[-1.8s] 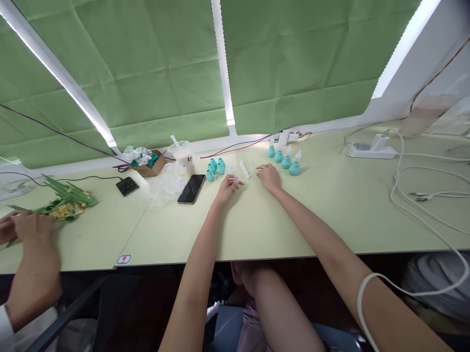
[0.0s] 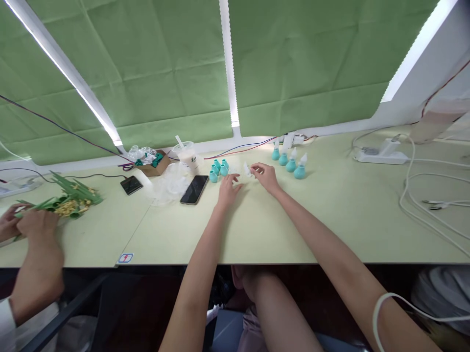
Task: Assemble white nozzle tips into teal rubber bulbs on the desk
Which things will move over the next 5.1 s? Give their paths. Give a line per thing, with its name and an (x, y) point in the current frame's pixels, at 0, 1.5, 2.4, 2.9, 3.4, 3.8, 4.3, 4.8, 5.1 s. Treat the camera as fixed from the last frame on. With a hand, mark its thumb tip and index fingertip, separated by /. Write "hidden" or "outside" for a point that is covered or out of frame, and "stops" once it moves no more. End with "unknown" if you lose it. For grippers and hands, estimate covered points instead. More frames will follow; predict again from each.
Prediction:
round white nozzle base: (236, 184) (246, 184) stops
thin clear tube: (251, 172) (250, 181) (252, 186) (251, 186) (251, 185) hidden hidden hidden hidden
left hand: (244, 184)/(241, 176) (249, 186)/(249, 182) stops
right hand: (251, 170)/(250, 171) (248, 182)/(248, 181) (251, 188)/(251, 185) (251, 186)/(252, 184) stops

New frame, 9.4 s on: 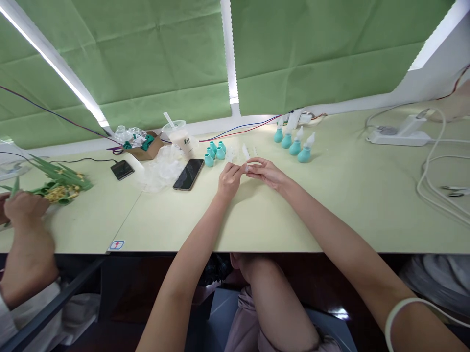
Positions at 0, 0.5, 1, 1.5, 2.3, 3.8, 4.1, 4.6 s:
white nozzle tip: (248, 156) (248, 156) (248, 156) (248, 156) (248, 156) (237, 160) (240, 154) (252, 165)
translucent nozzle cone: hidden hidden hidden hidden hidden (228, 158) (229, 159) (250, 172)
round white nozzle base: (248, 169) (247, 170) (247, 171) (242, 163) hidden (276, 161) (276, 161) hidden
left hand: (244, 170)/(248, 166) (244, 172)/(248, 167) (244, 174)/(249, 169) (240, 163)/(242, 160) (229, 168)/(228, 167) (228, 157)/(227, 157) (229, 157)/(229, 156) (251, 169)/(255, 171)
right hand: (248, 169)/(248, 164) (250, 170)/(247, 167) (247, 170)/(247, 168) (249, 159)/(241, 161) (276, 159)/(273, 152) (238, 159)/(237, 162) (241, 153)/(241, 155) (254, 162)/(252, 163)

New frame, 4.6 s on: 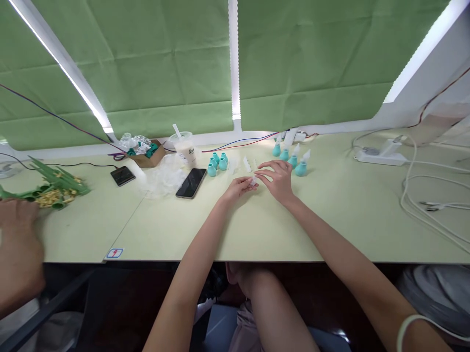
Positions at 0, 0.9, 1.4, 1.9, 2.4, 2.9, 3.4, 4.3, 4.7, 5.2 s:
left hand: (254, 180)/(257, 181) (252, 179)/(255, 182) (253, 178)/(257, 180) (253, 177)/(255, 179) (254, 176)/(256, 175) (256, 177)/(256, 175) (259, 181)/(250, 173) (257, 182)/(251, 177) stops

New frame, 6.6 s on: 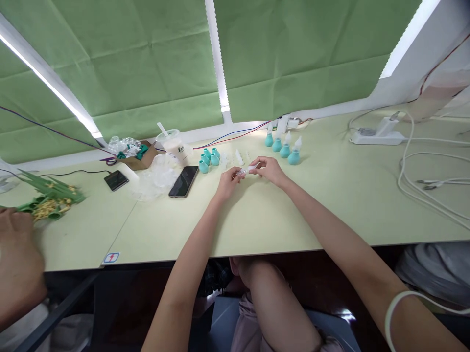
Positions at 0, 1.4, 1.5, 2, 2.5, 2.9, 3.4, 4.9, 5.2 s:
teal rubber bulb: (203, 166) (203, 166) (203, 166) (203, 166) (203, 166) (204, 173) (232, 175) (237, 180) (238, 181)
white nozzle tip: (240, 173) (242, 175) (243, 172) (248, 170) (249, 170) (249, 171) (250, 170) (250, 176) (250, 177)
round white nozzle base: (251, 170) (248, 175) (248, 171) (242, 172) (245, 172) (243, 172) (244, 172) (244, 178) (244, 179)
left hand: (244, 174)/(243, 174) (245, 178)/(245, 180) (246, 176)/(245, 174) (239, 177)/(239, 166) (209, 173)/(205, 165) (208, 172)/(206, 172) (236, 178)/(238, 171) (245, 183)/(243, 179) (246, 184)/(244, 181)
right hand: (247, 172)/(250, 168) (246, 177)/(247, 173) (246, 173)/(245, 169) (248, 168)/(246, 168) (250, 168)/(246, 168) (250, 169)/(246, 169) (250, 167)/(247, 166) (248, 177)/(244, 179) (248, 178)/(243, 178)

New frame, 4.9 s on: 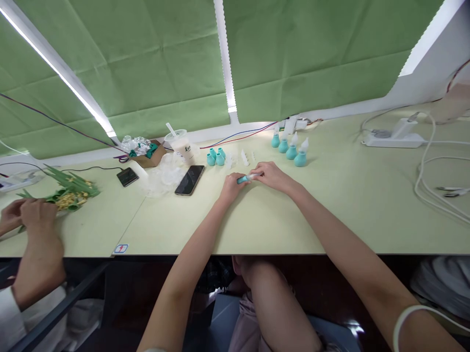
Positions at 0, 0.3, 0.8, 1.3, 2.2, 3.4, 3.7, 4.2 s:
teal rubber bulb: (241, 180) (242, 181) (242, 182) (244, 184) (242, 171) (299, 145) (314, 136) (309, 165)
white nozzle tip: (254, 176) (254, 177) (254, 177) (255, 180) (241, 155) (302, 129) (320, 121) (312, 147)
translucent nozzle cone: (251, 177) (251, 178) (251, 178) (253, 181) (242, 161) (301, 134) (318, 125) (310, 153)
round white nozzle base: (248, 178) (248, 179) (248, 180) (251, 182) (242, 165) (299, 138) (316, 130) (310, 158)
left hand: (249, 183)/(248, 179) (250, 184)/(248, 181) (251, 183)/(249, 182) (254, 185)/(250, 184) (237, 167)/(244, 161) (214, 162)/(218, 162) (214, 162)/(218, 164) (212, 163)/(214, 164)
right hand: (252, 177)/(248, 179) (252, 178)/(248, 178) (251, 178)/(248, 179) (252, 180)/(249, 180) (240, 178)/(239, 164) (293, 145)/(294, 143) (312, 139)/(316, 133) (308, 165)/(310, 160)

